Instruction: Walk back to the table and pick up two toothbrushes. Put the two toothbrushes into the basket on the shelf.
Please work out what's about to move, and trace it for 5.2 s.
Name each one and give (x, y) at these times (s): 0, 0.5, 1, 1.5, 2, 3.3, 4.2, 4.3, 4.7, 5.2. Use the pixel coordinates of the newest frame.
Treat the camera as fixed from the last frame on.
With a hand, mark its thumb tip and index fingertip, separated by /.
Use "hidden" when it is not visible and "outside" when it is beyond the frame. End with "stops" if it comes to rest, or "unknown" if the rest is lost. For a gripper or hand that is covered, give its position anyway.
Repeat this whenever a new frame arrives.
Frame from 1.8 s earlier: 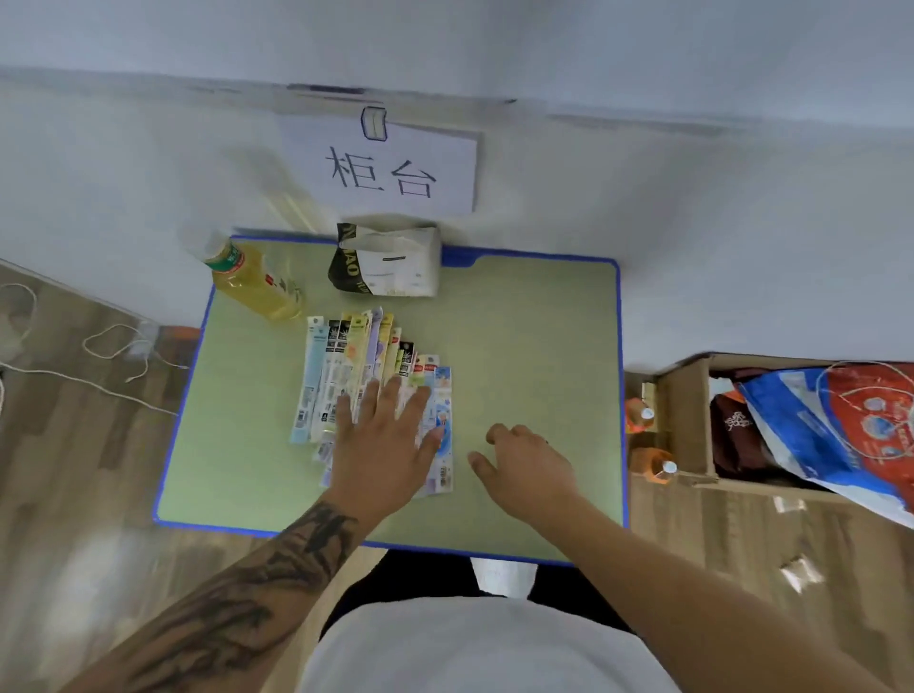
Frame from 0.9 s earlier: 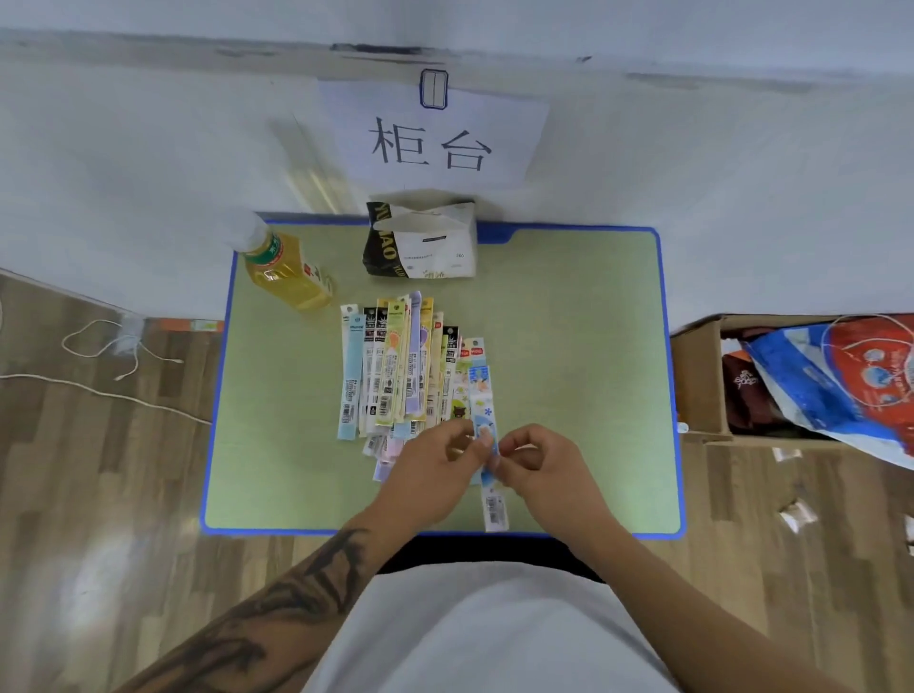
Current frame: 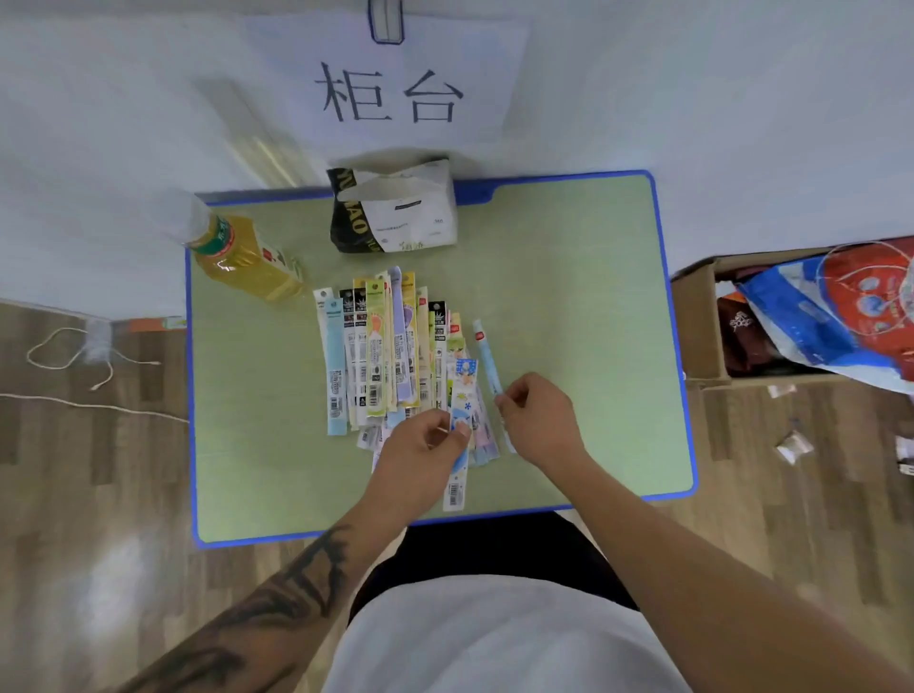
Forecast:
blue and white cartoon toothbrush pack: (460, 433) (637, 465) outside outside outside hidden hidden hidden hidden hidden
light blue toothbrush pack: (493, 383) (710, 495) outside hidden hidden hidden hidden hidden hidden hidden
left hand: (464, 421)/(460, 448) (628, 471)/(645, 473) outside outside unknown
right hand: (504, 395)/(510, 402) (693, 487)/(702, 480) outside outside unknown

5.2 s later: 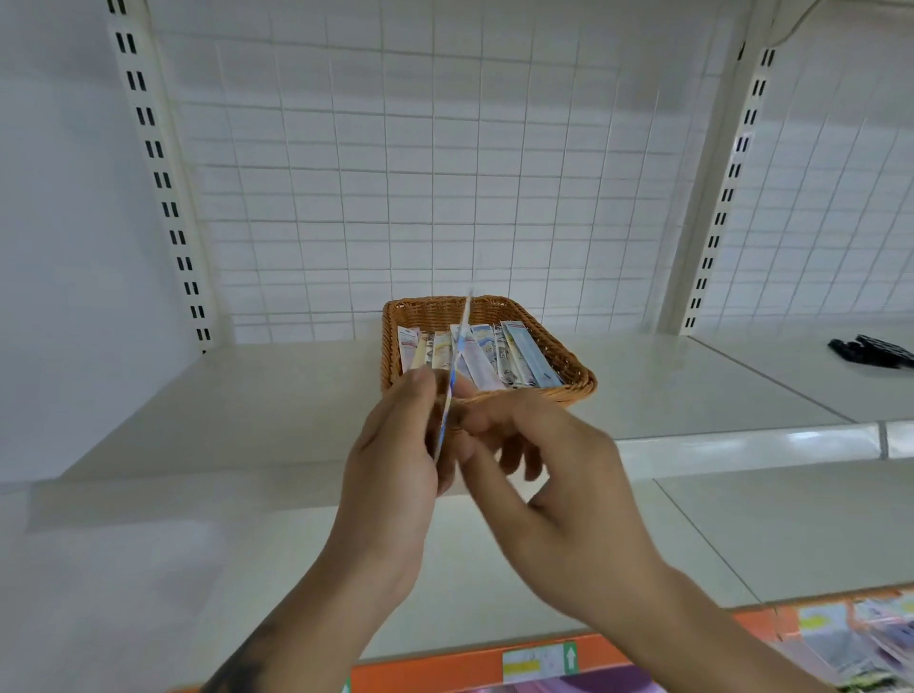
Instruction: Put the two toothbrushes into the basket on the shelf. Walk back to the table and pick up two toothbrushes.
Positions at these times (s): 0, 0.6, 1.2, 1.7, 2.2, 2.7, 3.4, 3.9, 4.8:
blue and white cartoon toothbrush pack: (451, 379) (512, 311) (509, 353) (500, 363) hidden hidden hidden hidden hidden
left hand: (426, 372)/(473, 392) (409, 433)/(395, 406) (392, 473)/(376, 452) (396, 495)/(377, 451) outside unknown
right hand: (468, 447)/(461, 437) (518, 301)/(514, 296) (521, 334)/(516, 343) (473, 479)/(499, 407) outside unknown

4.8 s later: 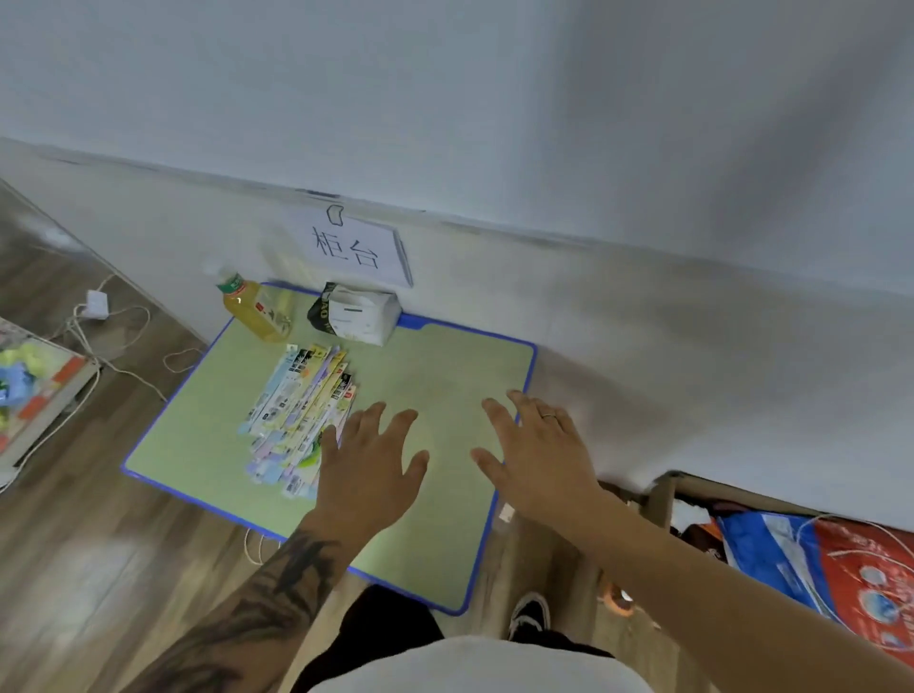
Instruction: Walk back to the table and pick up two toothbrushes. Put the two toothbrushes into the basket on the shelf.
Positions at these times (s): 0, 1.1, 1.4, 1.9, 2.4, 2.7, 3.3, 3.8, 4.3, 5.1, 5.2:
green cartoon toothbrush pack: (310, 454) (317, 446) (329, 462) (294, 425) (286, 422) (291, 423) (363, 629) outside hidden hidden hidden
cream toothbrush pack with red logo: hidden (272, 354) (272, 354) (272, 354) (299, 408) (298, 424) outside outside hidden hidden hidden
left hand: (425, 445)/(414, 404) (308, 431)/(322, 411) (305, 435)/(319, 420) (290, 440)/(275, 457) (283, 440)/(252, 449) (292, 439)/(260, 444) (362, 632)/(353, 660) outside unknown
right hand: (475, 446)/(488, 397) (321, 439)/(336, 443) (341, 452)/(346, 452) (307, 416)/(304, 428) (331, 443)/(336, 449) (331, 458)/(335, 464) outside outside unknown

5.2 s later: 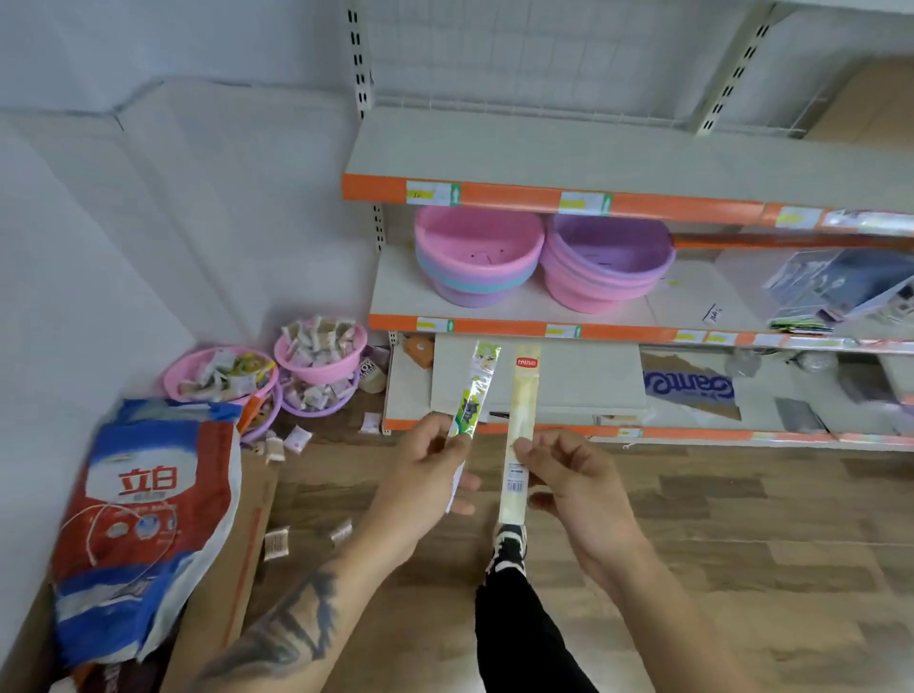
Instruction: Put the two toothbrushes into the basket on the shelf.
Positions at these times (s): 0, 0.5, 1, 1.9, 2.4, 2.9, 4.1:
green cartoon toothbrush pack: (467, 420) (597, 113) outside outside outside outside outside
cream toothbrush pack with red logo: (520, 436) (652, 95) outside outside outside stops
left hand: (462, 435)/(467, 445) (605, 136)/(601, 161) outside outside outside outside (523, 6)/outside
right hand: (518, 443)/(518, 455) (644, 121)/(630, 135) outside outside outside outside outside

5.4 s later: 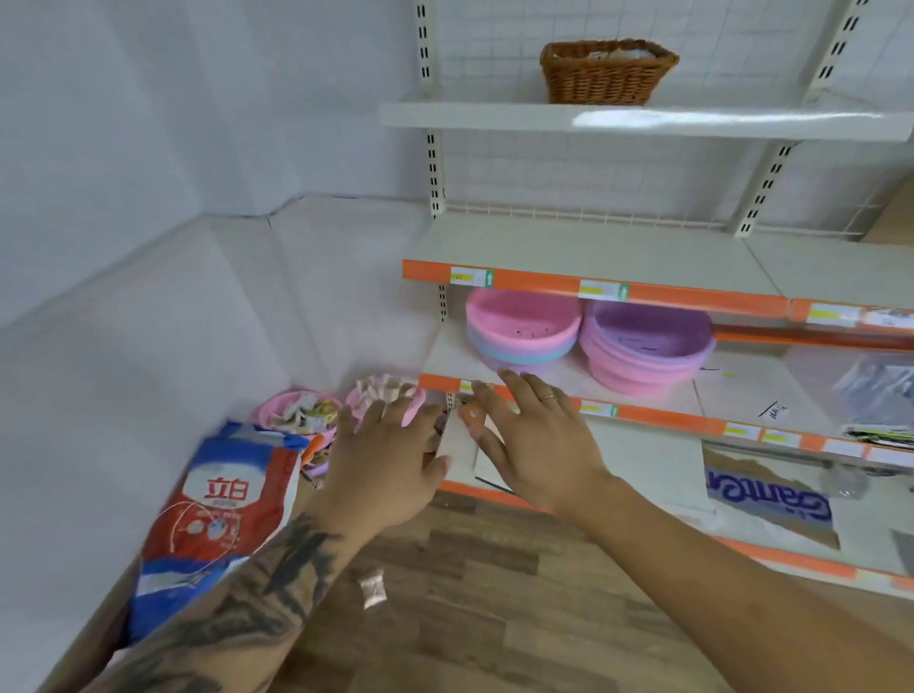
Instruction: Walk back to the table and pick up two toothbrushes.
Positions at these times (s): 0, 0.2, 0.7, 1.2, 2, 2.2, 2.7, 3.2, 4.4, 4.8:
left hand: (451, 451)/(444, 398) (371, 499)/(363, 439) outside outside outside outside unknown
right hand: (480, 427)/(485, 393) (399, 476)/(412, 431) outside/(57, 605) outside outside outside unknown

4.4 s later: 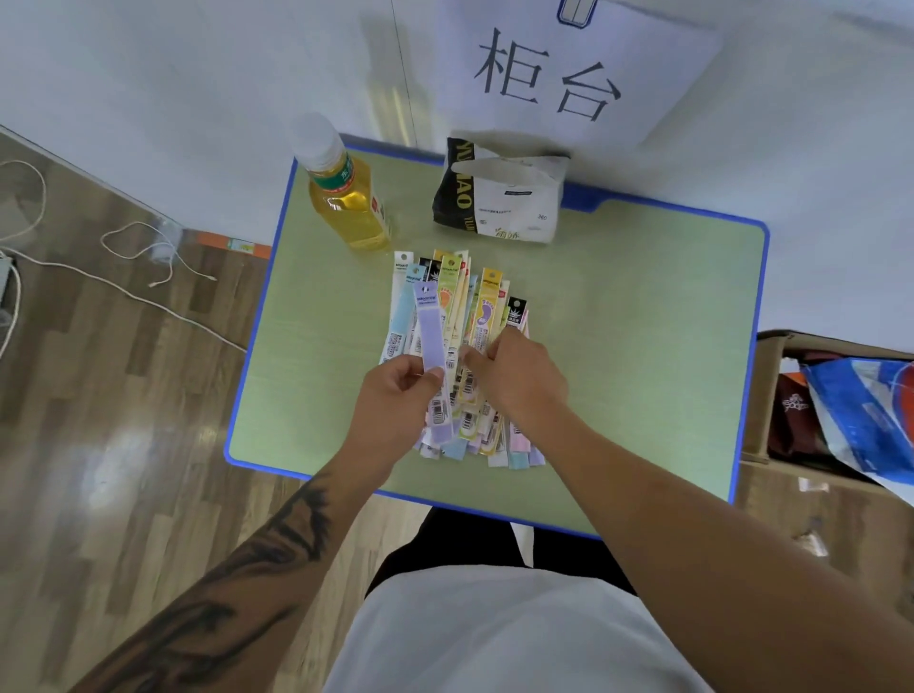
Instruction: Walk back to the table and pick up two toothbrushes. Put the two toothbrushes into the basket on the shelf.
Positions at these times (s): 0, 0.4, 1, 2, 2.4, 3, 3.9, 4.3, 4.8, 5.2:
lavender toothbrush pack: (434, 364) (460, 381) (706, 576) outside outside outside hidden hidden hidden hidden
yellow footprint toothbrush pack: (480, 336) (488, 350) (711, 557) outside outside outside hidden hidden hidden hidden
left hand: (436, 368)/(431, 391) (461, 385)/(459, 402) (676, 550)/(683, 566) outside outside outside unknown
right hand: (468, 344)/(493, 360) (495, 361)/(508, 375) (715, 583)/(726, 591) outside outside outside unknown

